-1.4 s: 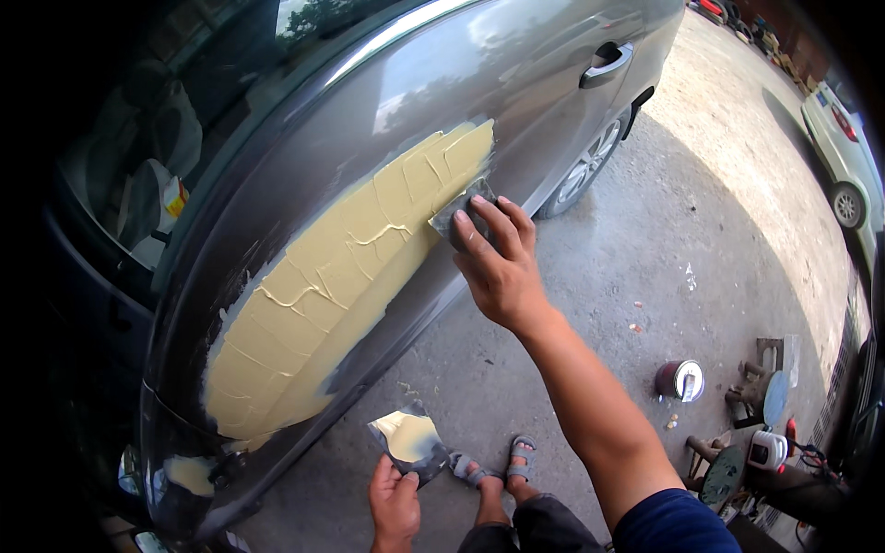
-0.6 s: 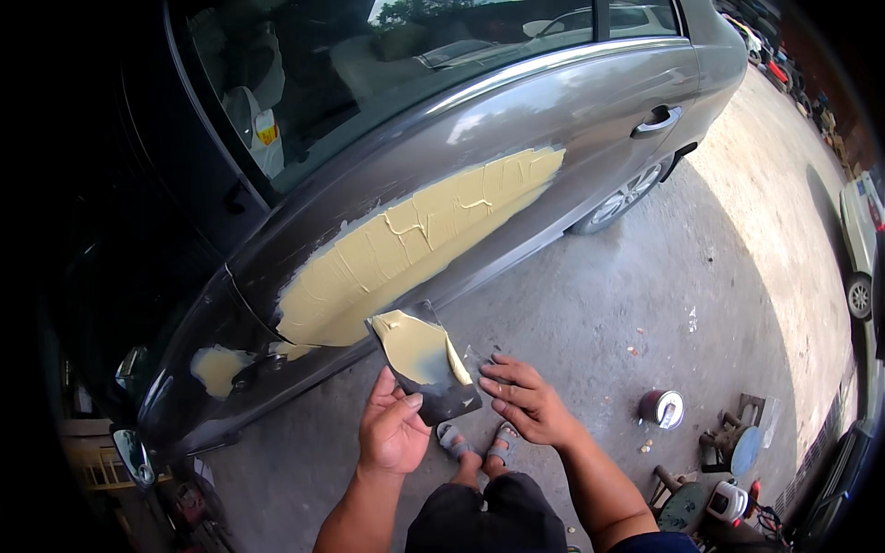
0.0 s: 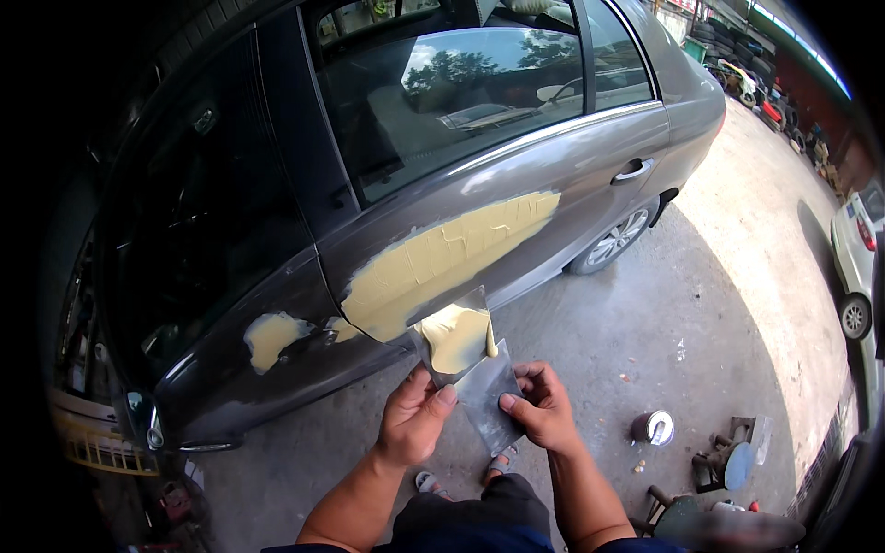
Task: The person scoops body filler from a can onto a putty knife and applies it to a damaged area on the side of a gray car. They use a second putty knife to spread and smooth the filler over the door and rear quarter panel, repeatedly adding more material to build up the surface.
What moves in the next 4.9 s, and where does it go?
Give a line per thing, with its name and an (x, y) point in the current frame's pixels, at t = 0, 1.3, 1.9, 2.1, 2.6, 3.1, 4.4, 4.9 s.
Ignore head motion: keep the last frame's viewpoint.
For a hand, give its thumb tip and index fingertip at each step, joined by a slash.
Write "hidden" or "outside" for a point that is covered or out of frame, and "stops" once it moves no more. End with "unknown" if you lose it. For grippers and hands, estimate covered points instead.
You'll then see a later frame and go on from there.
metal putty scraper blade: (454, 339) (271, 475) (289, 497) (290, 491) (284, 476) (263, 486) (356, 438) (385, 405)
metal putty scraper blade: (491, 397) (353, 546) outside (327, 531) (351, 514) (351, 506) (403, 442) (438, 441)
left hand: (450, 396)/(454, 351) (262, 479)/(302, 454) (273, 510)/(319, 487) (280, 515)/(322, 488) (272, 484)/(277, 453) (266, 502)/(256, 477) (348, 448)/(345, 429) (377, 411)/(377, 395)
right hand: (504, 401)/(508, 373) outside/(364, 513) outside/(340, 533) (338, 535)/(329, 503) (355, 519)/(351, 483) (365, 509)/(363, 483) (409, 462)/(417, 429) (440, 433)/(435, 414)

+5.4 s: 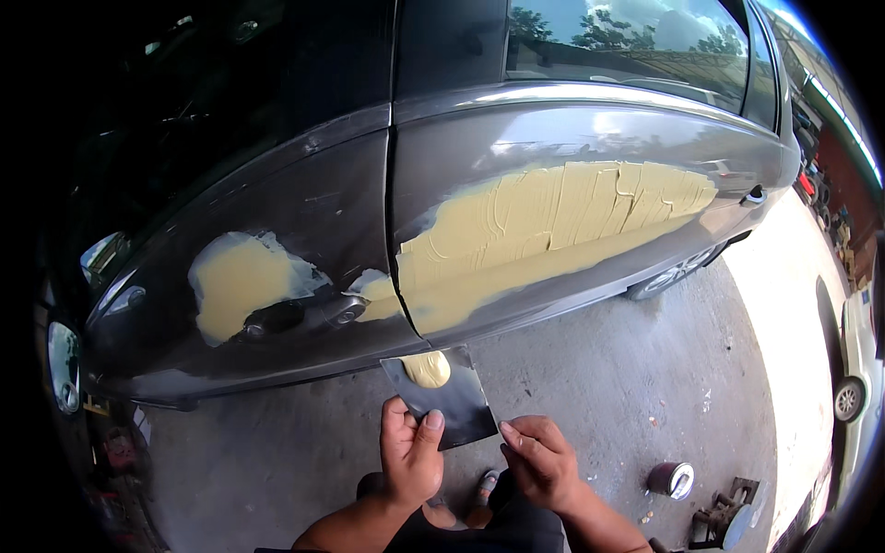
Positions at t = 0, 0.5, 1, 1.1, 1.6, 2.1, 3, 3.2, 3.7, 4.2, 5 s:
metal putty scraper blade: (442, 397) (391, 407) (388, 416) (388, 415) (393, 411) (393, 410) (393, 411) (388, 406) (379, 393) (357, 394) (366, 395)
metal putty scraper blade: (506, 442) (545, 266) (473, 200) (472, 206) (467, 238) (460, 261) (463, 293) (452, 377) (477, 396) (503, 318) (459, 280)
left hand: (435, 417)/(425, 393) (390, 423)/(378, 400) (385, 431)/(374, 409) (386, 431)/(375, 409) (391, 425)/(380, 403) (389, 424)/(380, 404) (390, 425)/(381, 402) (383, 420)/(375, 396) (380, 413)/(364, 385) (361, 418)/(345, 392) (367, 417)/(350, 389)
right hand: (510, 448)/(502, 427) (556, 280)/(523, 251) (490, 221)/(443, 190) (485, 228)/(437, 197) (468, 258)/(428, 231) (458, 283)/(423, 259) (456, 315)/(431, 291) (461, 384)/(439, 371) (488, 406)/(464, 392) (511, 330)/(483, 307) (462, 299)/(429, 271)

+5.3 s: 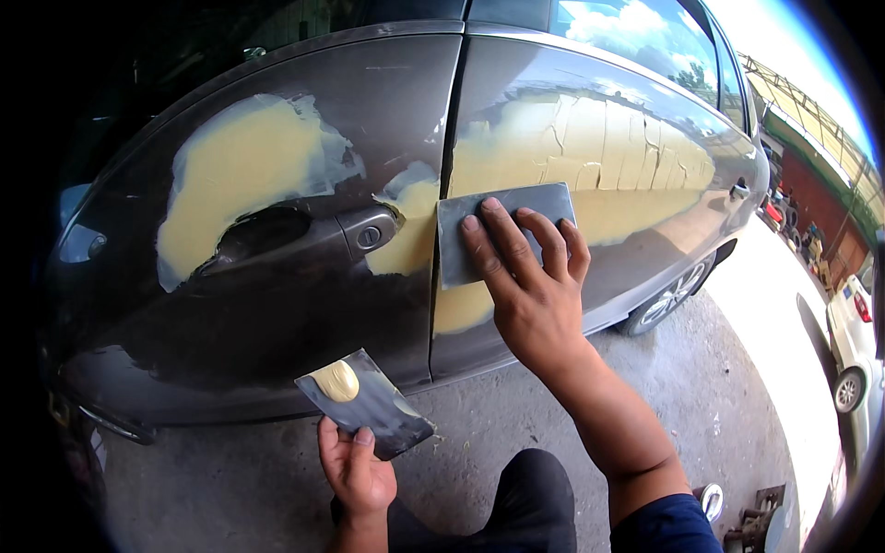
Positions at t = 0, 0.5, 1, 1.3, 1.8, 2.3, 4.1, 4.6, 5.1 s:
metal putty scraper blade: (365, 404) (367, 406) (365, 404) (382, 392) (374, 390) (373, 396) (375, 396) (371, 385) (368, 393)
metal putty scraper blade: (506, 234) (523, 169) (510, 238) (468, 403) (537, 268) (492, 230) (513, 256) (478, 388) (514, 174)
right hand: (510, 266)/(475, 223) (523, 204)/(492, 152) (505, 274)/(480, 231) (492, 422)/(461, 386) (565, 269)/(577, 196) (515, 224)/(503, 161) (503, 299)/(485, 254) (501, 399)/(471, 373) (513, 209)/(481, 161)

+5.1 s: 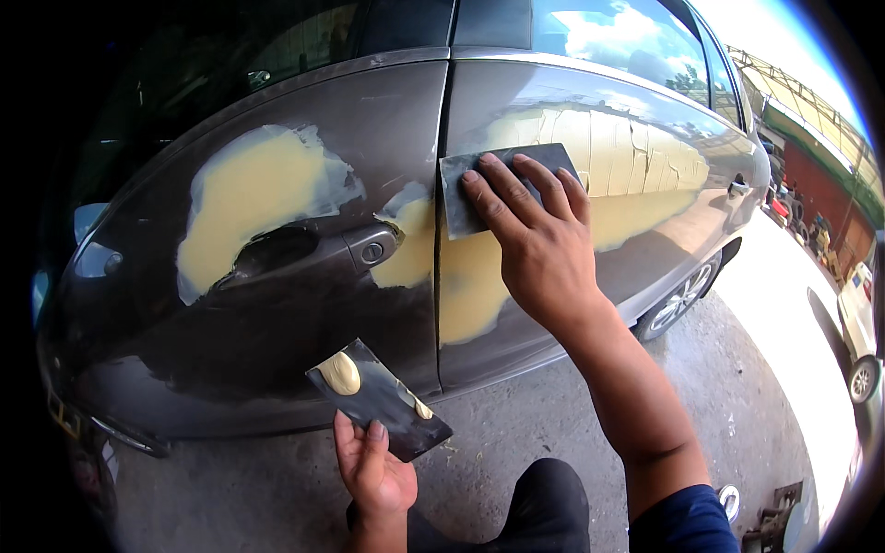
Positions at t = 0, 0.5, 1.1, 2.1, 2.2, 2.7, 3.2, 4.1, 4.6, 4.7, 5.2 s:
metal putty scraper blade: (379, 398) (386, 399) (400, 400) (406, 399) (405, 398) (431, 373) (422, 389) (430, 401) (450, 391) (455, 387) (440, 367)
metal putty scraper blade: (509, 188) (512, 294) (592, 165) (537, 223) (533, 234) (509, 434) (638, 161) (584, 187) (579, 260) (569, 310) (597, 293)
left hand: (378, 427)/(357, 381) (382, 427)/(364, 384) (397, 427)/(378, 378) (402, 424)/(383, 381) (403, 423)/(384, 380) (442, 407)/(427, 363) (421, 415)/(403, 369) (429, 425)/(413, 381) (446, 418)/(430, 373) (456, 411)/(441, 365) (440, 402)/(417, 347)
right hand: (510, 221)/(477, 177) (511, 328)/(485, 288) (607, 196)/(579, 153) (542, 256)/(512, 214) (538, 267)/(508, 227) (524, 436)/(512, 406) (643, 185)/(634, 149) (590, 215)/(566, 175) (578, 290)/(561, 254) (578, 336)/(567, 298) (604, 311)/(588, 279)

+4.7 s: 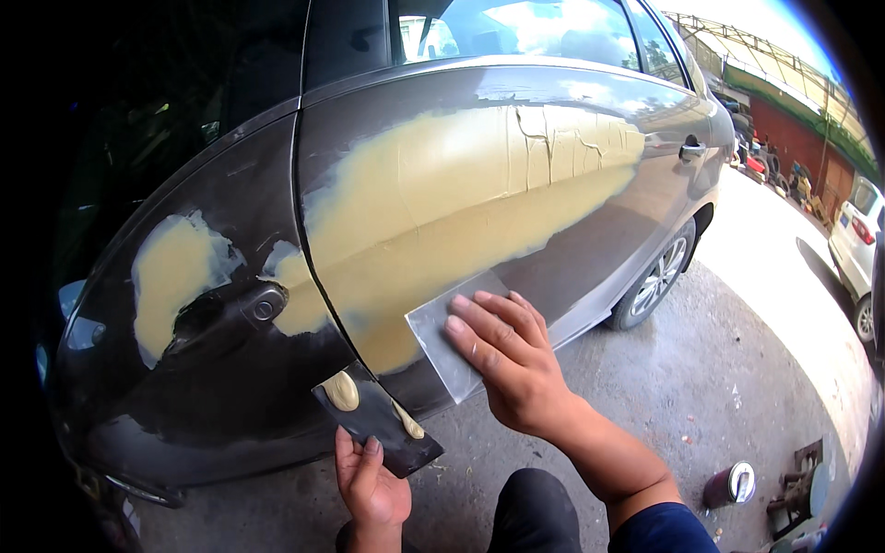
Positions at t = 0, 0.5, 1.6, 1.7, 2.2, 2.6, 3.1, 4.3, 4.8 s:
metal putty scraper blade: (376, 419) (347, 404) (348, 431) (349, 432) (348, 417) (353, 426) (360, 430) (381, 404) (390, 419)
metal putty scraper blade: (463, 333) (502, 307) (413, 276) (420, 289) (426, 441) (531, 147) (456, 149) (579, 207) (520, 115)
left hand: (378, 442)/(362, 399) (350, 436)/(326, 387) (347, 457)/(328, 416) (347, 457)/(327, 416) (348, 443)/(329, 402) (353, 450)/(334, 407) (358, 464)/(335, 416) (383, 443)/(356, 388) (395, 456)/(370, 402)
right hand: (486, 357)/(451, 323) (517, 325)/(483, 296) (418, 312)/(388, 273) (426, 323)/(395, 287) (455, 452)/(413, 428) (548, 171)/(528, 136) (478, 167)/(439, 136) (586, 232)/(569, 196) (543, 135)/(508, 105)

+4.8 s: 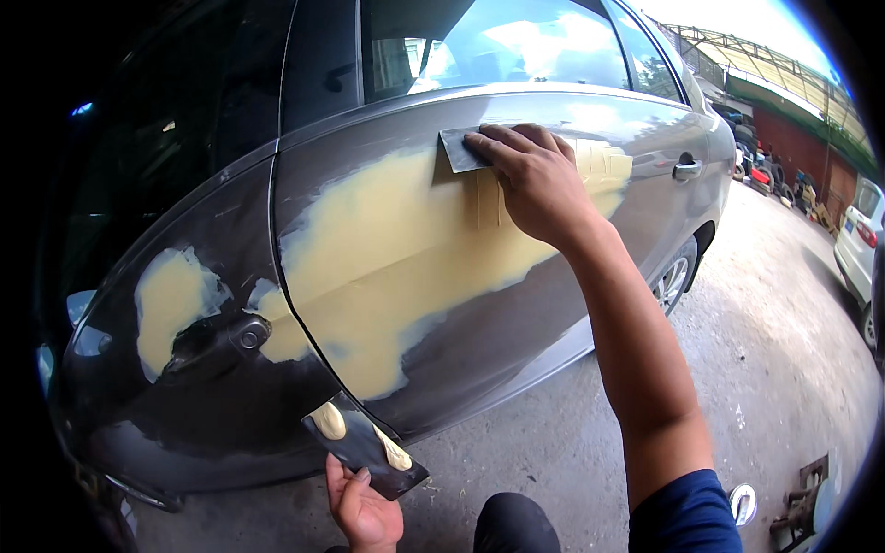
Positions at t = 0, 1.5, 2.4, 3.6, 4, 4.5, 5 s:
metal putty scraper blade: (364, 444) (421, 404) (421, 407) (449, 374) (433, 389) stops
metal putty scraper blade: (487, 148) (497, 420) (518, 168) (518, 401) (597, 172) (570, 165) (566, 233)
left hand: (366, 478)/(346, 427) (423, 436)/(405, 387) (417, 438)/(405, 390) (450, 406)/(436, 360) (433, 421)/(417, 370) (428, 427)/(413, 379) (431, 426)/(420, 378)
right hand: (511, 167)/(474, 138) (518, 434)/(492, 411) (539, 185)/(511, 155) (530, 416)/(513, 389) (613, 194)/(602, 164) (582, 184)/(561, 156) (576, 256)/(553, 230)

